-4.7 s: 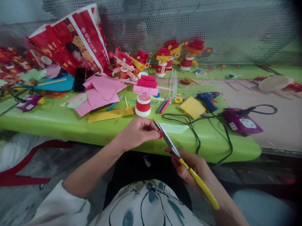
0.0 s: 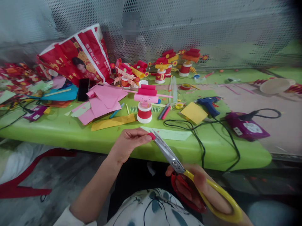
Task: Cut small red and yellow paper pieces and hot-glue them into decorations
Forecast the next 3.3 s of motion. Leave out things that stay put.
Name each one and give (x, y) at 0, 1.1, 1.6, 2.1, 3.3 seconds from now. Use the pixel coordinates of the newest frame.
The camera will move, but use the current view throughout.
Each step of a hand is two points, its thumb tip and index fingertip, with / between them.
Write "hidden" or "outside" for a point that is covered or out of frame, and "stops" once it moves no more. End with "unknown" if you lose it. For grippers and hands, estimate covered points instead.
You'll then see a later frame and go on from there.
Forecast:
scissors with yellow and red handles: hidden (191, 156) (193, 146) (193, 139) (195, 148)
small red paper piece: (152, 136) (144, 129) (156, 137) (166, 149) (138, 135)
left hand: (152, 138)/(153, 137) (145, 129)/(143, 130) (158, 138)/(156, 139) (169, 155)/(167, 149) (139, 136)/(137, 138)

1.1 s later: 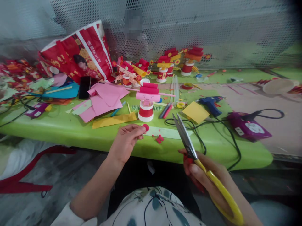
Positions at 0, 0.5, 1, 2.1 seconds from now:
scissors with yellow and red handles: (193, 155) (195, 144) (196, 138) (196, 147)
small red paper piece: (146, 127) (157, 135) (168, 148) (139, 133)
left hand: (147, 127)/(145, 129) (160, 136)/(158, 137) (170, 153)/(169, 147) (140, 134)/(139, 136)
right hand: (186, 166)/(179, 154) (175, 152)/(178, 142) (171, 145)/(177, 134) (190, 152)/(195, 141)

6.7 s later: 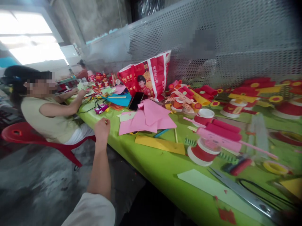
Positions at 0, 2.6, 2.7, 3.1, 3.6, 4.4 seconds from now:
scissors with yellow and red handles: (264, 208) (264, 208) (264, 208) (264, 208) outside outside
small yellow paper piece: hidden hidden hidden hidden (164, 142) outside
left hand: (109, 120)/(110, 121) (114, 114)/(112, 112) (116, 115)/(114, 113) (117, 112)/(116, 113) (164, 141)/(155, 141) outside

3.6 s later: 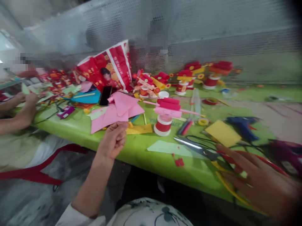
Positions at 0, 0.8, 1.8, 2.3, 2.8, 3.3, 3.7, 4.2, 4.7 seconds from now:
scissors with yellow and red handles: (211, 156) (244, 164) (240, 163) (242, 162) (238, 162) (245, 184) (227, 190) (221, 185) (222, 186)
small yellow paper piece: (130, 125) (218, 164) (220, 165) (218, 164) (214, 158) (211, 142) (221, 149) (213, 145) (212, 146)
left hand: (129, 124)/(123, 127) (215, 158)/(208, 166) (219, 172)/(215, 174) (224, 170)/(215, 171) (220, 162)/(208, 164) (219, 146)/(201, 150) (228, 155)/(215, 156) (220, 149)/(208, 154) (219, 149)/(210, 154)
right hand: (222, 168)/(216, 148) (222, 168)/(228, 153) (223, 169)/(224, 153) (224, 168)/(228, 151) (217, 166)/(227, 149) (258, 204)/(230, 165) (228, 201)/(213, 169) (219, 194)/(207, 167) (219, 194)/(210, 170)

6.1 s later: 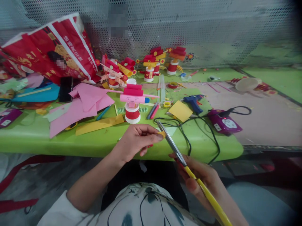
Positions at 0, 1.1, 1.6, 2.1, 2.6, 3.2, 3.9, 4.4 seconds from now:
scissors with yellow and red handles: (184, 164) (179, 160) (179, 161) (180, 162) (180, 165) (181, 164) (177, 163) (175, 161)
small yellow paper piece: (162, 134) (160, 128) (162, 129) (162, 131) (159, 134) (160, 134) (158, 130) (161, 133)
left hand: (165, 136)/(161, 138) (165, 134)/(162, 133) (167, 131)/(163, 136) (167, 134)/(162, 138) (163, 137)/(159, 140) (167, 144)/(160, 137) (163, 133)/(158, 140) (164, 135)/(159, 142)
right hand: (184, 180)/(171, 158) (177, 174)/(166, 154) (179, 175)/(166, 154) (181, 177)/(166, 157) (184, 184)/(166, 163) (188, 186)/(167, 162) (184, 182)/(164, 159) (186, 181)/(162, 159)

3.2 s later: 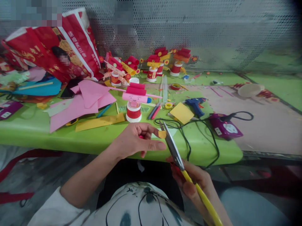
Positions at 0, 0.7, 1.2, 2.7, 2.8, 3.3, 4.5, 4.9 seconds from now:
scissors with yellow and red handles: (181, 166) (177, 164) (175, 162) (173, 168) (172, 168) (173, 168) (196, 133) (190, 139)
small red paper piece: (141, 137) hidden hidden hidden hidden hidden hidden (149, 147)
small yellow paper piece: (162, 134) (160, 130) (162, 133) (155, 139) (154, 139) (152, 140) (164, 143) (159, 133)
left hand: (168, 145)/(161, 138) (165, 133)/(160, 140) (166, 136)/(160, 142) (158, 144)/(152, 145) (157, 145)/(152, 146) (154, 145)/(149, 147) (166, 149)/(161, 144) (161, 133)/(153, 137)
right hand: (187, 188)/(167, 163) (183, 184)/(163, 160) (186, 183)/(161, 160) (190, 191)/(162, 172) (188, 192)/(162, 173) (184, 187)/(161, 168) (168, 139)/(178, 127) (173, 146)/(173, 132)

